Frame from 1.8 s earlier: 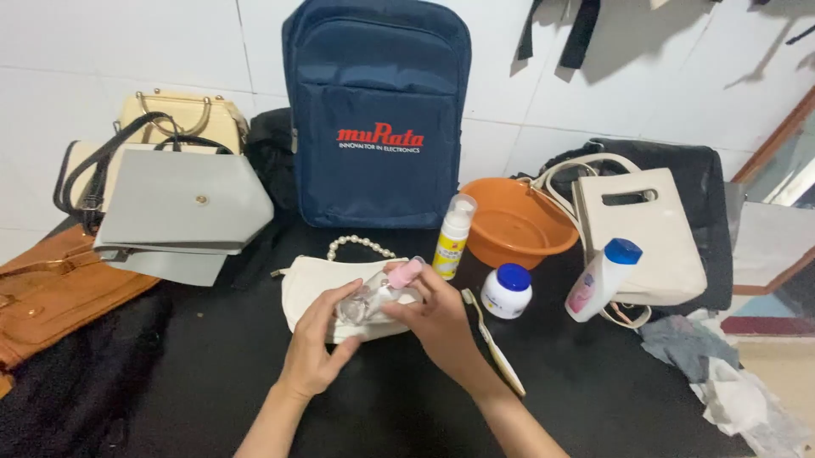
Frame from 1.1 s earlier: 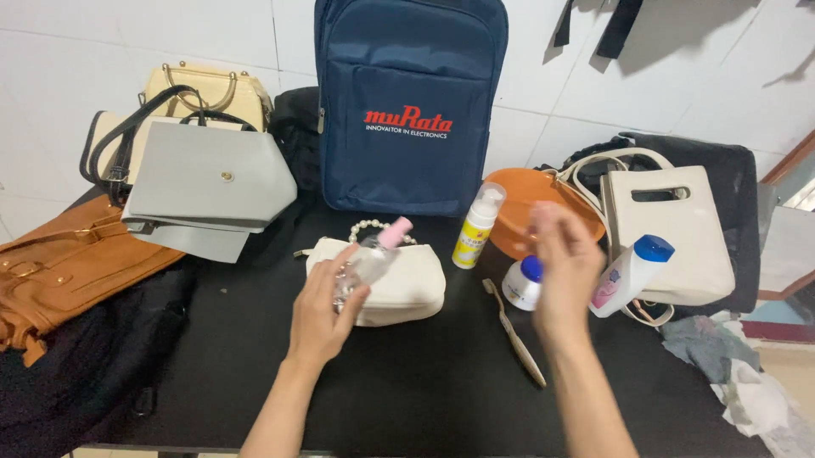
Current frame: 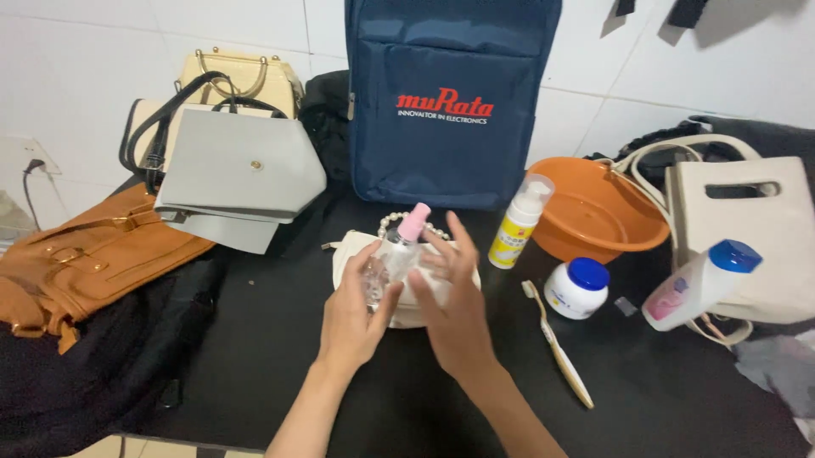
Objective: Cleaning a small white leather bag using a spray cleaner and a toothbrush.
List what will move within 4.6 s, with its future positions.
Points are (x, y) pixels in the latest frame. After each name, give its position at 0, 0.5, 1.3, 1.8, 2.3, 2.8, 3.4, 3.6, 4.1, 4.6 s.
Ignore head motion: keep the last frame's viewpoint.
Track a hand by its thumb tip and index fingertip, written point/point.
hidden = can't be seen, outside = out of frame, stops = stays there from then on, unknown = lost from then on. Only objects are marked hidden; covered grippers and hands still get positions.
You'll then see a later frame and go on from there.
small white bag with pearl handle: (402, 288) (410, 266) (387, 224) (389, 227) (392, 229) (388, 225) stops
clear spray bottle with pink nozzle: (393, 260) (459, 261) (438, 249) (445, 251) (447, 251) (446, 255) (441, 262) (433, 265) (423, 270) (448, 258)
left hand: (399, 287)/(378, 244) (382, 267)/(375, 241) (339, 213)/(325, 219) (337, 213)/(336, 212) (344, 215)/(339, 215) (338, 210)/(334, 214) (334, 210)/(333, 213) (324, 212)/(332, 215) (320, 213)/(331, 216) (317, 216)/(329, 220)
right hand: (412, 272)/(448, 219) (451, 248)/(473, 213) (439, 259)/(428, 215) (441, 253)/(436, 223) (440, 247)/(437, 216) (435, 249)/(432, 226) (426, 253)/(430, 234) (420, 258)/(415, 235) (413, 265)/(404, 240) (435, 249)/(437, 224)

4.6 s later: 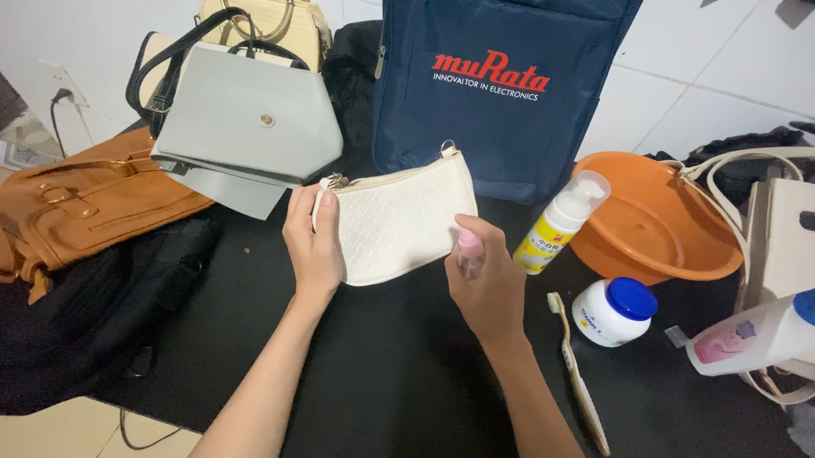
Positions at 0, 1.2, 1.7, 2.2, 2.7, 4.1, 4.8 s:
small white bag with pearl handle: (397, 220) (396, 217) (393, 217) (391, 215) (398, 220) (384, 222) (376, 245)
clear spray bottle with pink nozzle: (471, 261) (487, 257) (525, 250) (523, 248) (462, 266) (500, 276) (520, 271)
left hand: (324, 191)/(340, 197) (322, 179)/(344, 184) (315, 180)/(340, 194) (307, 182)/(331, 195) (324, 185)/(342, 186) (316, 188)/(321, 179) (291, 184)/(304, 155)
right hand: (457, 247)/(463, 220) (472, 246)/(477, 220) (514, 237)/(525, 205) (515, 238)/(524, 205) (451, 255)/(456, 228) (487, 244)/(522, 195) (571, 240)/(553, 187)

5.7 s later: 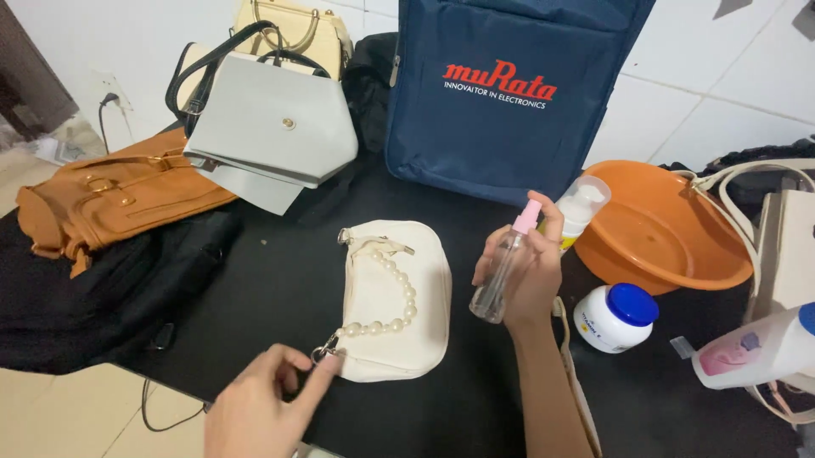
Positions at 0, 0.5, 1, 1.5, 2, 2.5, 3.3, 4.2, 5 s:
small white bag with pearl handle: (393, 300) (398, 300) (392, 301) (391, 269) (402, 224) (389, 226) (394, 232) (401, 236) (387, 228)
left hand: (334, 359)/(307, 382) (375, 331)/(364, 323) (297, 372)/(297, 378) (345, 315)/(325, 295) (343, 206)/(342, 202) (296, 206)/(307, 201) (414, 253)/(441, 228) (384, 235)/(398, 218) (300, 175)/(318, 164)
right hand: (530, 225)/(523, 195) (531, 229)/(529, 197) (532, 229)/(532, 196) (524, 230)/(529, 198) (478, 240)/(483, 211) (477, 235)/(502, 207) (466, 234)/(502, 199) stops

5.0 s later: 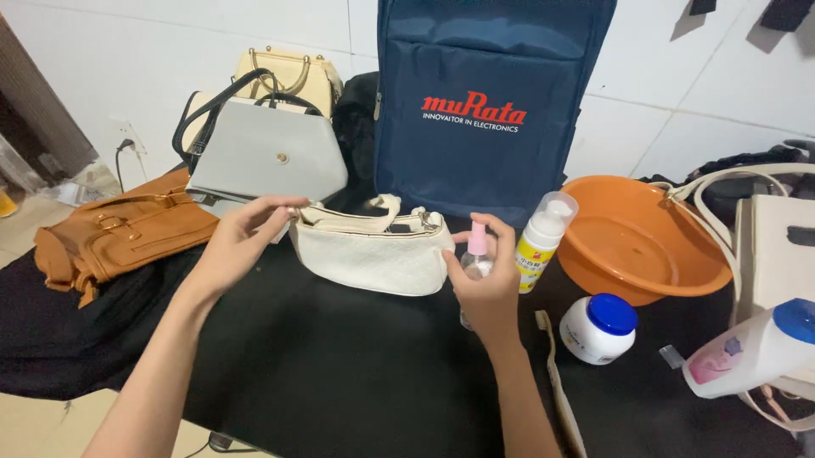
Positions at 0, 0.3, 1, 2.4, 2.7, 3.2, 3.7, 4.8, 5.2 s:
small white bag with pearl handle: (372, 251) (367, 248) (370, 244) (350, 244) (350, 228) (359, 235) (361, 235) (369, 229) (389, 230)
clear spray bottle with pink nozzle: (475, 268) (477, 267) (435, 279) (469, 268) (451, 271) (448, 272) (465, 266) (488, 262) (491, 268)
left hand: (289, 206)/(306, 195) (299, 217)/(312, 223) (309, 225)/(323, 240) (272, 227)/(296, 241) (278, 233)/(298, 242) (291, 232)/(308, 242) (294, 238)/(309, 247) (353, 163)/(340, 178) (387, 161)/(371, 177)
right hand: (441, 253)/(473, 219) (457, 255)/(476, 229) (430, 273)/(423, 247) (462, 262)/(460, 238) (441, 266)/(439, 239) (440, 264)/(438, 239) (458, 265)/(461, 237) (478, 251)/(486, 228) (480, 250)/(496, 236)

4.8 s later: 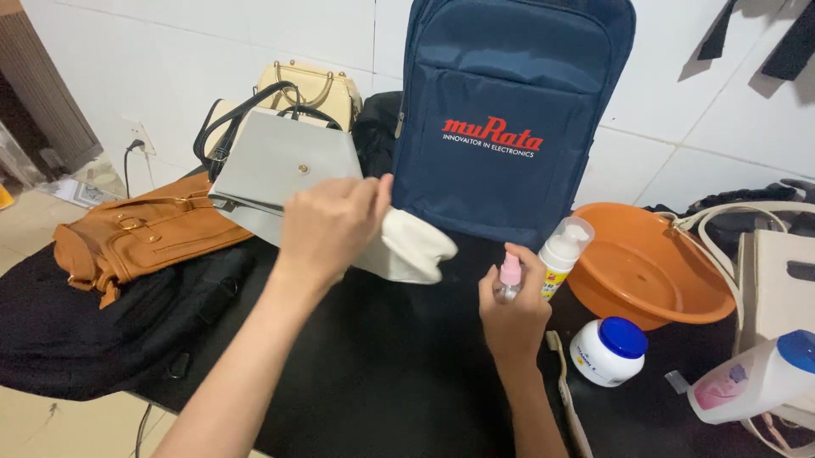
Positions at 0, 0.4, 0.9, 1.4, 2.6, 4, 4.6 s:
small white bag with pearl handle: (401, 247) (419, 248) (396, 297) (402, 332) (414, 226) (402, 219) (383, 267)
clear spray bottle with pink nozzle: (508, 284) (510, 289) (520, 281) (522, 282) (511, 285) (510, 287) (654, 431)
left hand: (388, 182)/(373, 196) (420, 182)/(402, 196) (379, 210)/(381, 200) (432, 275)/(437, 258) (386, 160)/(383, 158) (351, 165)/(352, 171) (314, 247)/(326, 238)
right hand: (498, 272)/(509, 250) (499, 271)/(517, 258) (513, 269)/(529, 249) (518, 267)/(536, 248) (500, 268)/(521, 252) (502, 269)/(521, 257) (643, 400)/(708, 386)

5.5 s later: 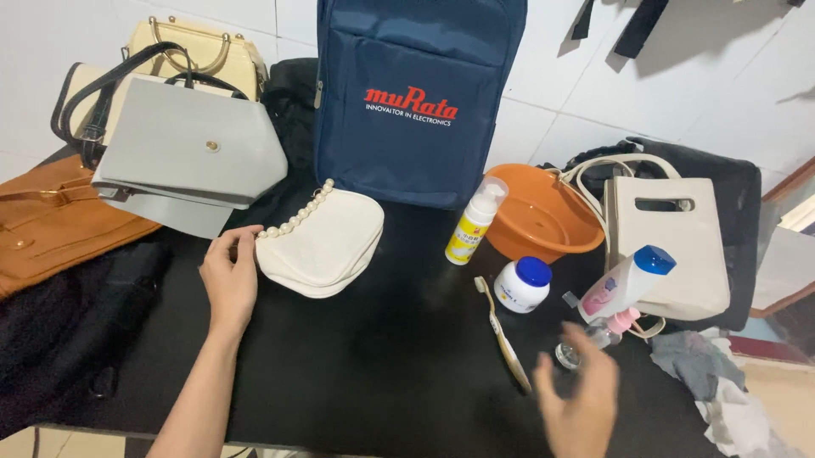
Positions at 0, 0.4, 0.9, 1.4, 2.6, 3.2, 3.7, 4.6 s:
small white bag with pearl handle: (321, 242) (322, 243) (327, 242) (318, 244) (311, 202) (329, 207) (334, 216) (337, 219)
white and tan toothbrush: (502, 336) (499, 335) (414, 238) (373, 262) (336, 274) (352, 256) (365, 254) (355, 264)
left hand: (245, 234)/(263, 229) (247, 236)/(263, 230) (268, 249)/(267, 238) (229, 217)/(239, 232) (221, 174)/(237, 187) (239, 165)/(250, 181) (245, 168)/(256, 182) (253, 171)/(266, 185)
right hand: (546, 359)/(568, 329) (502, 361)/(504, 345) (426, 271)/(422, 252) (388, 292)/(378, 266) (353, 306)/(345, 282) (372, 288)/(361, 264) (381, 284)/(373, 260) (374, 299)/(366, 276)

